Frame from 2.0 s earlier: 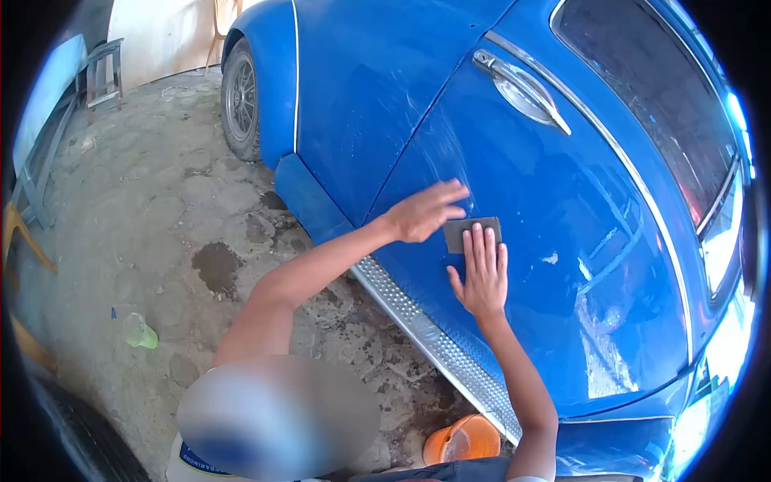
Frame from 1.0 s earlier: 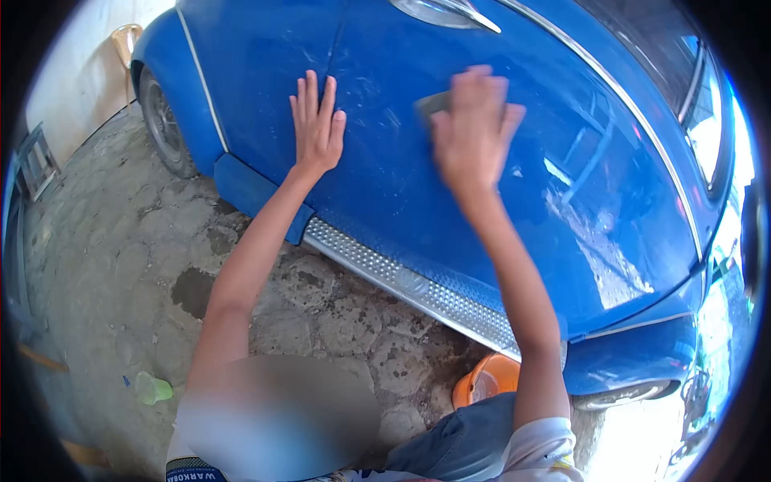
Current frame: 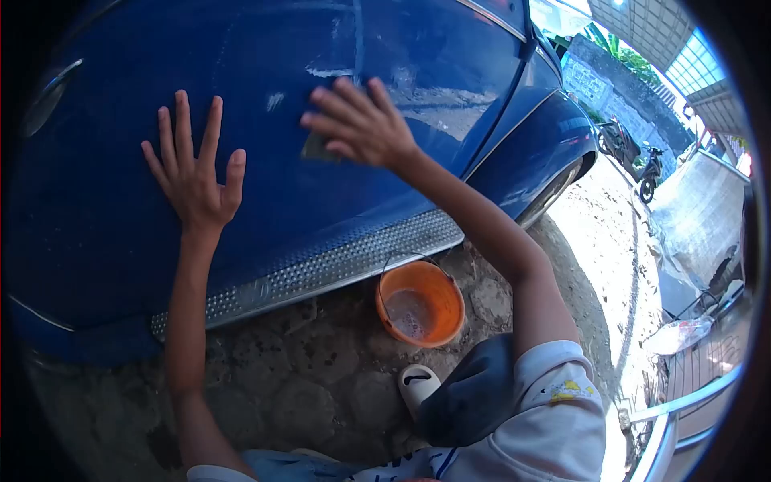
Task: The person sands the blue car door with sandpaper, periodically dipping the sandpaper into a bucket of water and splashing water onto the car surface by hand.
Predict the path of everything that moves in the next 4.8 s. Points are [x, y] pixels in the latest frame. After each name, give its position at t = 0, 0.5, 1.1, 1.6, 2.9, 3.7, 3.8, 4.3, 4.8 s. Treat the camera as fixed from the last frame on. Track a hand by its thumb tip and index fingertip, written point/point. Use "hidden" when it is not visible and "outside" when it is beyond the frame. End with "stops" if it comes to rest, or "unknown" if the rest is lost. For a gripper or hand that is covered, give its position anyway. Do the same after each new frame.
grey-brown sandpaper sheet: [328, 140] [295, 157] [307, 234] hidden hidden hidden hidden hidden hidden
left hand: [238, 150]/[218, 100] [246, 176]/[227, 114] [251, 168]/[234, 114] [412, 309]/[414, 302] [387, 318]/[385, 311] [411, 313]/[405, 310] [412, 307]/[406, 305] [224, 37]/[231, 20] [191, 157]/[193, 107]
right hand: [324, 150]/[302, 115] [287, 188]/[264, 148] [315, 237]/[295, 240] [421, 308]/[409, 290] [397, 303]/[384, 293] [403, 308]/[404, 315] [402, 296]/[404, 304] outside/[245, 22] [212, 103]/[179, 66]

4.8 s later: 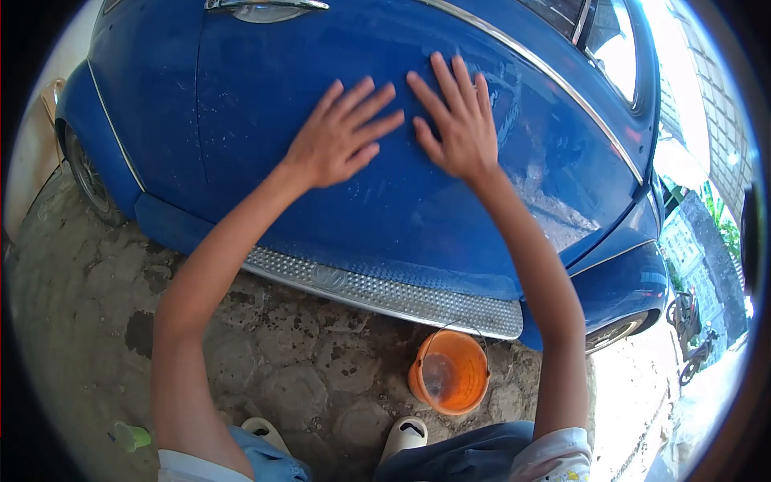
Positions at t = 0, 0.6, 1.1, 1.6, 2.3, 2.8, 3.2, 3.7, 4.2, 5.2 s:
grey-brown sandpaper sheet: hidden hidden hidden [448, 370] [437, 361] [442, 371] [465, 334] [464, 285] [450, 215] [376, 62]
left hand: [375, 143]/[399, 111] [368, 312]/[388, 312] [412, 360]/[420, 351] [407, 348]/[411, 342] [389, 325]/[394, 319] [389, 324]/[395, 318] [395, 311]/[400, 305] [434, 290]/[436, 268] [449, 237]/[438, 216] [294, 66]/[295, 65]
right hand: [418, 119]/[411, 77] [428, 312]/[420, 306] [422, 394]/[422, 380] [446, 378]/[439, 367] [438, 373]/[439, 348] [450, 375]/[441, 369] [475, 335]/[475, 332] [483, 285]/[474, 275] [461, 214]/[470, 210] [379, 88]/[381, 56]

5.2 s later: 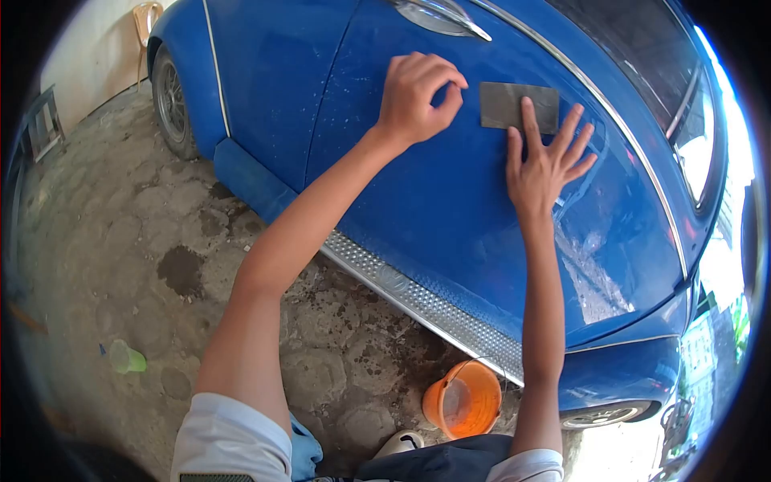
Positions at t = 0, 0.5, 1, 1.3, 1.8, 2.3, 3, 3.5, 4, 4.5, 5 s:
grey-brown sandpaper sheet: [519, 107] [474, 95] [392, 68] [377, 87] [357, 115] [342, 59] [387, 142] [331, 32] [310, 104] [313, 135] [368, 97]
left hand: [456, 84]/[458, 84] [531, 153]/[545, 100] [397, 119]/[386, 54] [393, 26]/outside [373, 178]/[370, 114] [374, 109]/[352, 55] [401, 204]/[403, 142] [364, 71]/[337, 25] [339, 145]/[314, 98] [338, 183]/[319, 134] [399, 159]/[379, 96]
right hand: [515, 131]/[525, 104] [563, 142]/[574, 121] [541, 152]/[561, 129] [534, 152]/[554, 130] [520, 150]/[550, 126] [503, 148]/[531, 120] [449, 144]/[459, 108] [450, 151]/[457, 116] stops

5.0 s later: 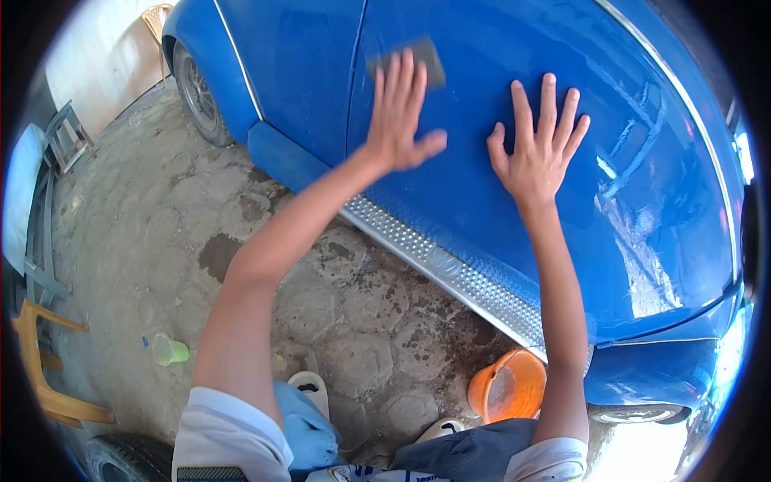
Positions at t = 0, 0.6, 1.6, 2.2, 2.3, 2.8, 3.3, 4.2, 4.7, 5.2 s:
grey-brown sandpaper sheet: [406, 66] [413, 74] [316, 38] [397, 44] [399, 51] [429, 80] [442, 88] [459, 175] [452, 117] [429, 61]
left hand: [448, 136]/[419, 64] [418, 128]/[425, 82] [312, 27]/[289, 27] [421, 69]/[424, 48] [439, 85]/[446, 60] [456, 68]/[406, 31] [467, 73]/[443, 14] [472, 155]/[461, 102] [439, 111]/[426, 65] [425, 27]/outside
right hand: [504, 126]/[514, 84] [506, 129]/[514, 89] [506, 137]/[511, 98] [506, 143]/[511, 101] [507, 145]/[512, 104] [540, 150]/[549, 117] [536, 148]/[544, 117] [535, 151]/[545, 118] [543, 163]/[552, 129] [540, 160]/[555, 126]

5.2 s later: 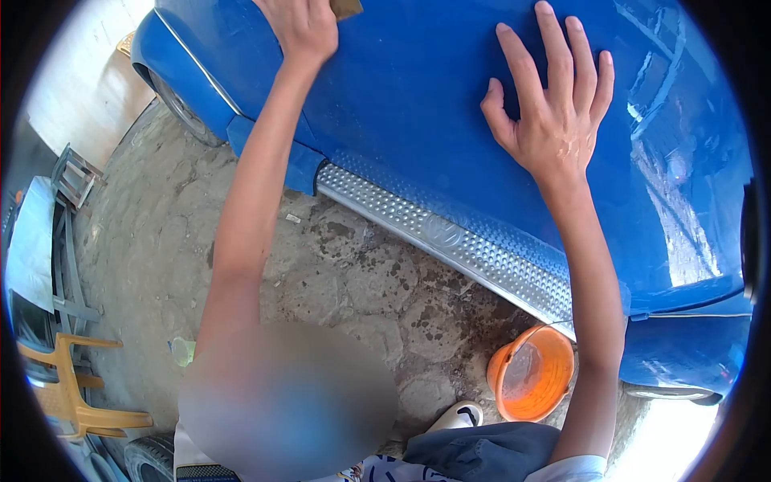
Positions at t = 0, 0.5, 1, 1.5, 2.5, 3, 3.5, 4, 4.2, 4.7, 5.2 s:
grey-brown sandpaper sheet: [340, 6] [366, 83] [358, 80] [494, 266] [521, 368] [513, 376] [516, 383] [513, 379] [515, 380] [514, 379] [521, 375]
left hand: outside [409, 115]/[360, 49] [385, 104]/[379, 64] [503, 248]/[501, 253] [508, 371]/[519, 363] [505, 369]/[509, 362] [505, 374]/[505, 369] [500, 371]/[499, 368] [500, 371]/[499, 368] [500, 371]/[499, 369] [515, 362]/[515, 359]
right hand: [512, 88]/[521, 36] [503, 89]/[500, 35] [496, 140]/[488, 92] [520, 317]/[520, 292] [524, 366]/[522, 360] [503, 381]/[518, 355] [532, 353]/[524, 356] [602, 335]/[591, 346] [609, 319]/[599, 318] [595, 364]/[604, 333] [519, 398]/[524, 378]

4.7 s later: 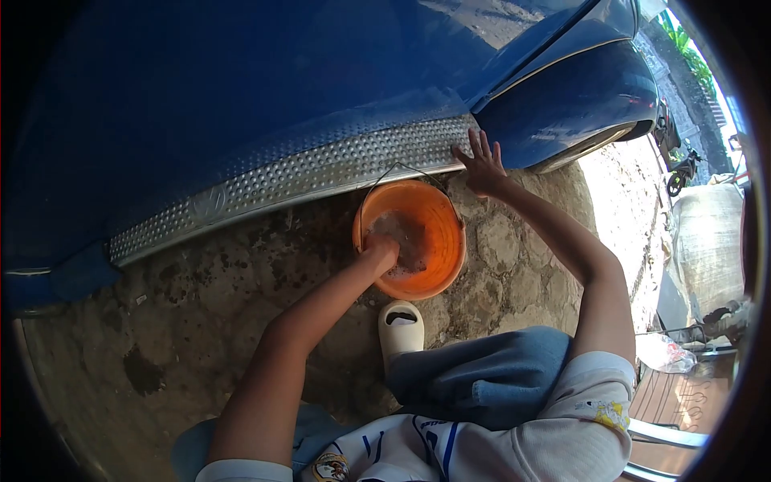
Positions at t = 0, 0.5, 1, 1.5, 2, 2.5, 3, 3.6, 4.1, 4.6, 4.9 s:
grey-brown sandpaper sheet: [407, 251] [405, 244] [402, 252] [405, 251] [403, 240] [411, 207] [387, 169] [141, 208] [43, 128] hidden hidden
left hand: [386, 257]/[385, 254] [390, 238]/[388, 235] [384, 251]/[384, 248] [386, 253]/[386, 247] [393, 229]/[397, 214] [405, 213]/[405, 176] [371, 166]/[368, 159] [154, 238]/[151, 222] unknown
right hand: [469, 178]/[453, 145] [422, 266]/[410, 245] [414, 263]/[414, 258] [398, 251]/[400, 248] [403, 245]/[400, 239] [433, 228]/[431, 193] [407, 170]/[414, 165] [143, 195]/[119, 197] unknown

